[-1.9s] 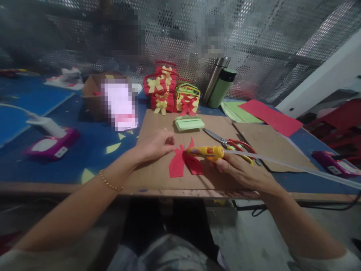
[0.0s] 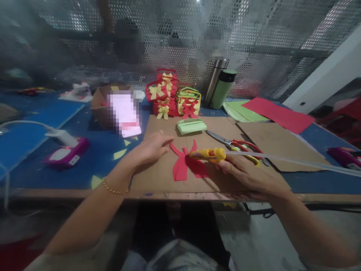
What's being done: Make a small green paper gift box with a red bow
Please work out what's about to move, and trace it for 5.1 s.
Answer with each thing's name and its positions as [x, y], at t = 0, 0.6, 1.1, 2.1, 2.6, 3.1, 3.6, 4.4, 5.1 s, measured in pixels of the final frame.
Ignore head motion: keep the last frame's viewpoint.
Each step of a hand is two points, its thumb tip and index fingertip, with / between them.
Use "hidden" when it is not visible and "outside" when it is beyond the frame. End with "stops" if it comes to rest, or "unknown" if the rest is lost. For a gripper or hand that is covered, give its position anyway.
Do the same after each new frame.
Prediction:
left hand: [169, 148]/[174, 142] [173, 148]/[174, 152] [159, 148]/[167, 150] [179, 145]/[180, 137] [179, 147]/[184, 148] [178, 147]/[181, 147] [181, 150]/[183, 155] stops

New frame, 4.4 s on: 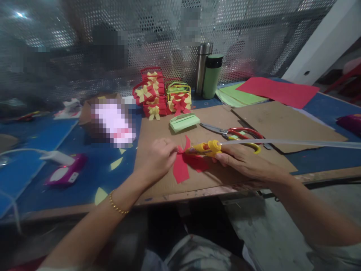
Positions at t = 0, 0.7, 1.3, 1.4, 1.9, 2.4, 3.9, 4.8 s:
left hand: [176, 150]/[177, 155] [177, 153]/[178, 157] [170, 149]/[176, 151] [163, 146]/[172, 147] [174, 153]/[180, 156] [178, 154]/[181, 157] [173, 157]/[177, 163] [173, 156]/[178, 162]

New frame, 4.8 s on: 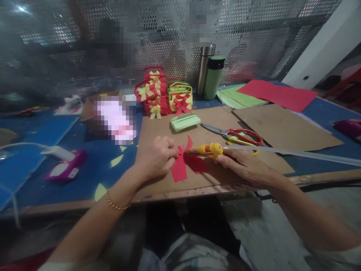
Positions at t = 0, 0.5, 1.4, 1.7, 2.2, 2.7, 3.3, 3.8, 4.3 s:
yellow hot glue gun: [208, 151] [204, 153] [204, 154] [203, 154] [204, 155] [226, 149] [225, 156] [220, 162] [225, 153]
red paper bow: [184, 160] [182, 159] [181, 159] [181, 159] [180, 159] [184, 161] [189, 162] [188, 163] [192, 162]
left hand: [173, 155]/[177, 160] [179, 141]/[177, 149] unknown
right hand: [214, 156]/[213, 161] [214, 159]/[208, 162] [212, 160]/[210, 165] [211, 160]/[209, 164] [213, 160]/[212, 166] [236, 159]/[227, 164] [235, 164]/[229, 172] [233, 172]/[229, 178] [233, 164]/[227, 175]

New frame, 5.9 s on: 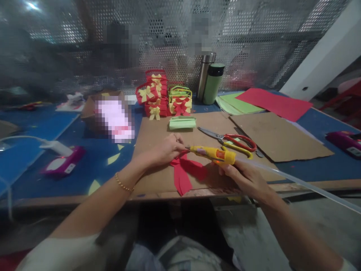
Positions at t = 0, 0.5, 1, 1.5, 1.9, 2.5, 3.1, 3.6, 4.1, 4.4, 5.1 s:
yellow hot glue gun: [217, 155] [225, 157] [195, 140] [192, 144] [197, 140] [194, 156] [188, 157] [219, 143] [220, 148] [212, 144] [212, 147]
red paper bow: [185, 169] [185, 174] [186, 174] [185, 173] [186, 172] [184, 178] [183, 179] [186, 174] stops
left hand: [185, 152]/[187, 158] [182, 152]/[191, 159] [182, 155]/[185, 161] [179, 156]/[179, 160] [180, 154]/[181, 160] [178, 188]/[179, 181] [178, 189]/[180, 181] [175, 186]/[178, 179] [175, 186]/[177, 177] [175, 188]/[179, 176] [178, 154]/[183, 152]
right hand: [221, 163]/[223, 175] [229, 168]/[227, 177] [186, 152]/[185, 148] [184, 153]/[189, 155] [190, 148]/[191, 150] [186, 164]/[190, 168] [181, 165]/[181, 164] [207, 152]/[213, 155] [214, 151]/[224, 160] [206, 149]/[217, 158] [209, 153]/[219, 163]

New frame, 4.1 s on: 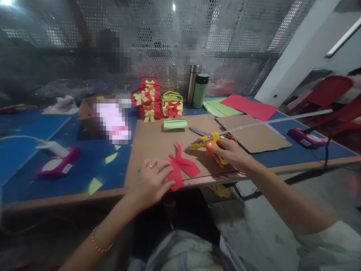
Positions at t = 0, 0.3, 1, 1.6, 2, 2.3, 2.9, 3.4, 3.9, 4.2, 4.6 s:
yellow hot glue gun: [208, 143] [202, 140] [202, 142] [201, 146] [200, 148] [200, 149] [199, 152] [199, 153] [199, 153] stops
left hand: [172, 179]/[173, 171] [172, 180]/[174, 170] [173, 151]/[177, 149] [176, 150]/[177, 153] [175, 157]/[176, 159] [174, 161]/[173, 163] [173, 162]/[173, 164] [169, 162]/[174, 164] [168, 170]/[176, 166] stops

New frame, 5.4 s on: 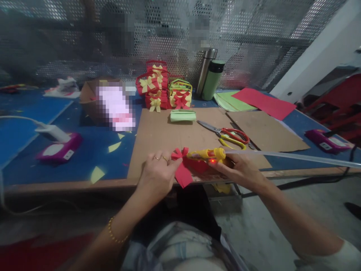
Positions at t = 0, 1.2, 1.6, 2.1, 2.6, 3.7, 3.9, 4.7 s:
yellow hot glue gun: [210, 155] [209, 156] [208, 154] [212, 152] [208, 154] [209, 155] [209, 154] [218, 153]
left hand: [173, 165]/[180, 160] [174, 166]/[182, 162] [172, 166]/[179, 161] [173, 166]/[179, 160] [173, 166]/[179, 159] [173, 166]/[177, 165] [173, 166]/[177, 164] [176, 180]/[178, 172]
right hand: [209, 159]/[219, 165] [210, 160]/[219, 167] [209, 159]/[221, 168] [211, 159]/[225, 167] [208, 160]/[221, 168] [209, 161]/[222, 169] [210, 161]/[223, 168] [217, 160]/[230, 168]

